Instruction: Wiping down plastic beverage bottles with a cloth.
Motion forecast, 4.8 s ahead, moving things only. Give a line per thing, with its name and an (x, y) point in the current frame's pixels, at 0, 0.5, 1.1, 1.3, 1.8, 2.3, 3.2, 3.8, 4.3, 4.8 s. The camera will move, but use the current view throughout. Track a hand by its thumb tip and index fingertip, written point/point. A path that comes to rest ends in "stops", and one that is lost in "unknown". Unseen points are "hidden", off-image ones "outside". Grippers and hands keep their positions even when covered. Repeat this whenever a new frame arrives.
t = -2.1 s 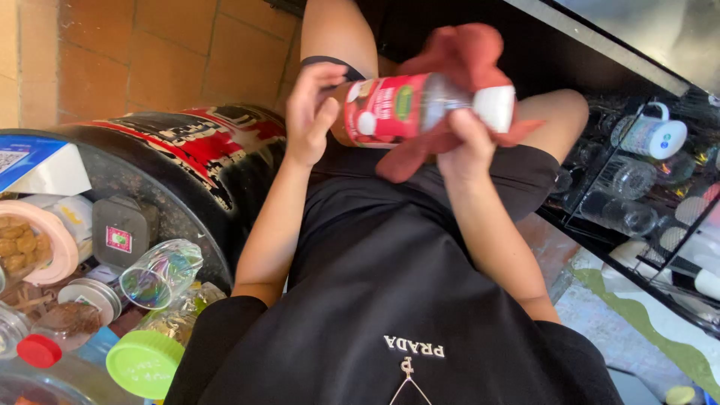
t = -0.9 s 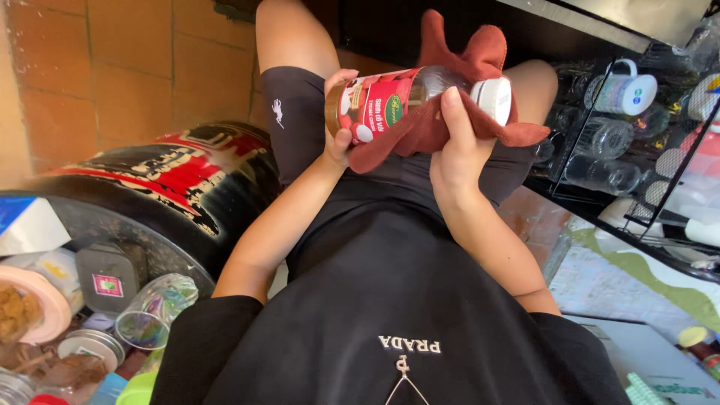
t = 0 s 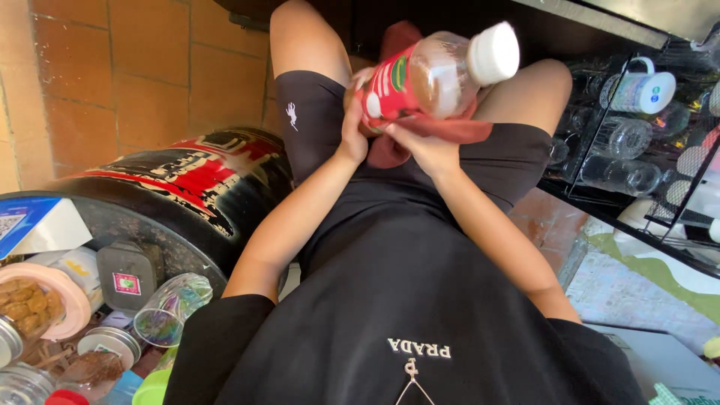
plastic bottle with red label and white cap: (425, 79) (411, 67) (389, 65) (412, 99) (396, 120) (394, 69) (399, 70) (439, 87) (453, 83) (401, 92)
rust-red cloth: (425, 121) (427, 82) (433, 104) (429, 123) (468, 87) (459, 105) (423, 101) (439, 108) (447, 86) (399, 142)
left hand: (353, 98)/(371, 71) (351, 105)/(359, 74) (337, 87)/(385, 83) (358, 92)/(406, 92) (356, 99)/(402, 99) (344, 93)/(388, 84) (355, 98)/(391, 92) (368, 112)/(400, 103) (396, 149)/(382, 87) (383, 135)/(405, 128)
right hand: (388, 135)/(415, 91) (376, 109)/(393, 61) (385, 129)/(412, 81) (446, 123)/(448, 72) (495, 150)/(465, 68) (407, 153)/(413, 71) (407, 137)/(472, 86) (451, 107)/(482, 37) (473, 78)/(511, 29) (393, 152)/(446, 64)

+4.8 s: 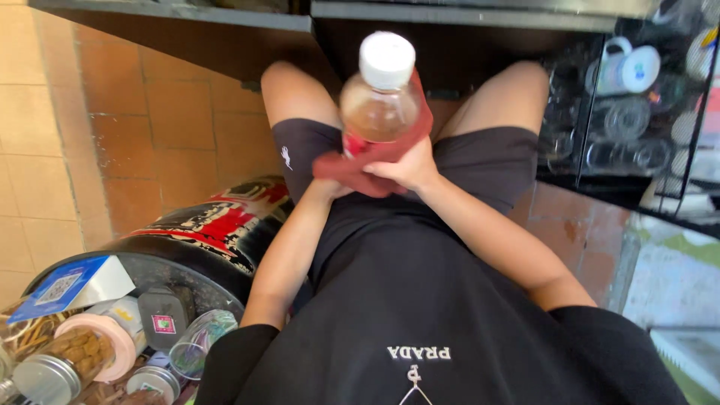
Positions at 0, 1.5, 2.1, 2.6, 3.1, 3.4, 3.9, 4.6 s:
plastic bottle with red label and white cap: (378, 115) (359, 159) (363, 211) (343, 182) (358, 198) (296, 174) (366, 216) (364, 199)
rust-red cloth: (371, 160) (409, 165) (444, 178) (444, 167) (423, 142) (434, 181) (413, 133) (438, 138)
left hand: (366, 156)/(391, 146) (355, 188)/(330, 163) (333, 246)/(328, 218) (307, 228)/(280, 194) (316, 259)/(288, 224) (244, 228)/(219, 203) (355, 275)/(330, 247) (346, 247)/(320, 221)
right hand: (367, 170)/(399, 83) (422, 145)/(398, 132) (406, 131)/(393, 146) (415, 139)/(392, 131) (416, 168)/(424, 130) (452, 178)/(425, 130) (480, 106)/(395, 105) (502, 106)/(410, 102)

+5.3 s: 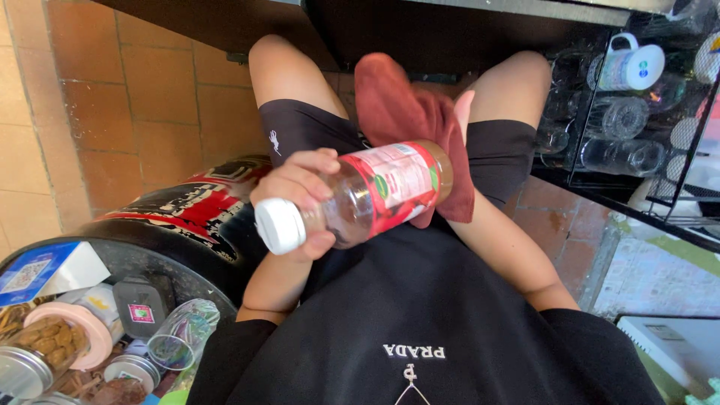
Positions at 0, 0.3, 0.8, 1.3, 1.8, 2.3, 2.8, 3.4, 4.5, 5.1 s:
plastic bottle with red label and white cap: (362, 194) (311, 142) (272, 180) (289, 148) (295, 158) (276, 167) (295, 154) (369, 130) (374, 121) (369, 117)
rust-red cloth: (416, 124) (425, 157) (480, 64) (377, 56) (262, 148) (269, 156) (292, 133) (391, 110) (407, 92) (515, 291)
left hand: (330, 235)/(312, 200) (275, 171)/(244, 140) (294, 175)/(275, 153) (316, 146)/(290, 110) (291, 157)/(276, 122) (169, 150)/(173, 136) (220, 151)/(237, 116) (330, 113)/(368, 99) (334, 103)/(373, 93) (328, 106)/(371, 99)
right hand: (476, 100)/(372, 116) (441, 124)/(402, 113) (447, 114)/(458, 59) (358, 114)/(343, 77) (272, 165)/(250, 139) (274, 194)/(258, 136) (299, 158)/(293, 118) (420, 160)/(431, 100) (428, 83)/(434, 53) (517, 172)/(500, 188)

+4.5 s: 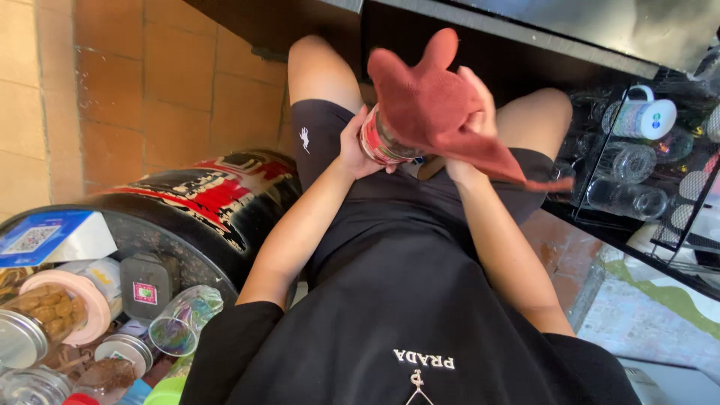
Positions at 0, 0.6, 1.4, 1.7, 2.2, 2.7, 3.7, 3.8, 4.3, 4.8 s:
plastic bottle with red label and white cap: (396, 129) (392, 125) (388, 114) (384, 112) (399, 97) (406, 160) (388, 115) (386, 121) (388, 123) (413, 99)
rust-red cloth: (436, 107) (554, 304) (472, 243) (487, 78) (419, 117) (387, 124) (403, 155) (419, 140) (374, 132) (403, 108)
left hand: (361, 106)/(399, 103) (355, 108)/(397, 108) (355, 105)/(400, 96) (353, 107)/(397, 94) (358, 108)/(390, 90) (370, 116)/(410, 122) (370, 104)/(391, 93) (375, 105)/(389, 90) (376, 96)/(401, 90) (346, 112)/(373, 95)
right hand: (459, 101)/(468, 75) (570, 193)/(548, 206) (573, 124)/(558, 119) (556, 82)/(524, 23) (384, 146)/(450, 59) (431, 189)/(411, 133) (370, 169)/(428, 88) (372, 168)/(431, 78) (372, 142)/(383, 95) (420, 96)/(448, 62)

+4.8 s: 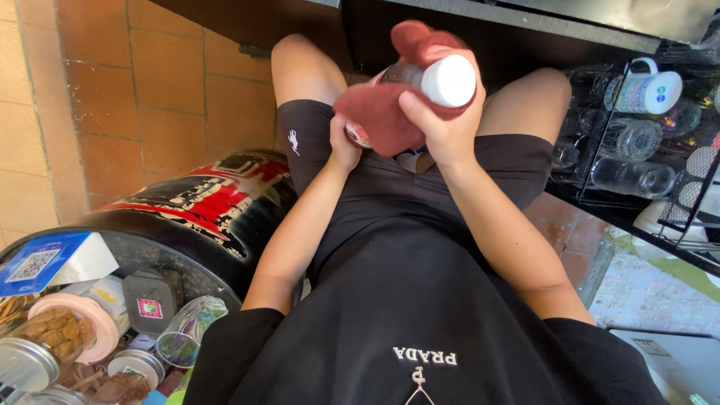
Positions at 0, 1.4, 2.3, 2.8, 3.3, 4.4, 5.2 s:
plastic bottle with red label and white cap: (407, 92) (365, 132) (405, 188) (366, 166) (378, 174) (359, 164) (347, 158)
rust-red cloth: (394, 107) (393, 129) (454, 205) (455, 172) (458, 148) (423, 151) (404, 125)
left hand: (340, 110)/(366, 91) (334, 124)/(378, 100) (378, 216)/(420, 137) (363, 211)/(331, 106) (365, 214)/(351, 108) (363, 204)/(332, 105) (372, 198)/(354, 125)
right hand: (410, 94)/(437, 56) (350, 189)/(410, 95) (453, 166)/(419, 122) (438, 142)/(417, 115) (485, 92)/(440, 80) (390, 208)/(414, 122) (377, 203)/(394, 125)

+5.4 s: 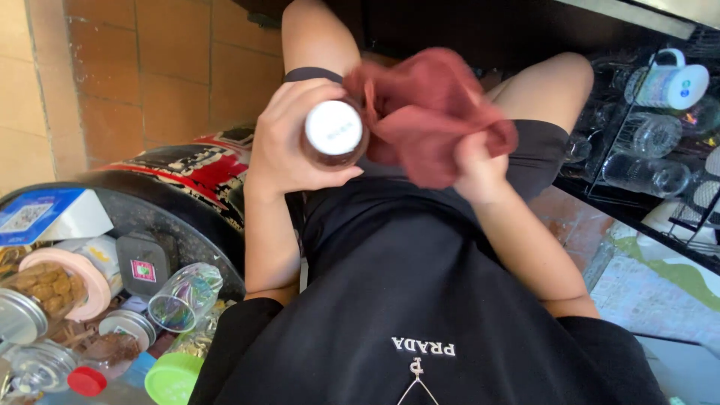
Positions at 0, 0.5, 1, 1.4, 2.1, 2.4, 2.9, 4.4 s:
plastic bottle with red label and white cap: (334, 135) (324, 121) (366, 99) (356, 107) (393, 116) (408, 146) (370, 89) (377, 116)
rust-red cloth: (428, 115) (328, 103) (395, 101) (382, 100) (412, 118) (432, 112) (427, 96) (476, 127)
left hand: (359, 164)/(336, 93) (332, 112)/(329, 87) (378, 154)/(356, 89) (371, 144)/(341, 85) (402, 184)/(395, 114) (380, 176)/(393, 115) (368, 138)/(381, 87) (314, 134)/(305, 74)
right hand: (380, 185)/(381, 100) (314, 140)/(306, 67) (378, 124)/(390, 50) (363, 128)/(380, 51) (398, 133)/(403, 74) (430, 158)/(438, 83) (390, 152)/(417, 75) (510, 118)/(434, 87)

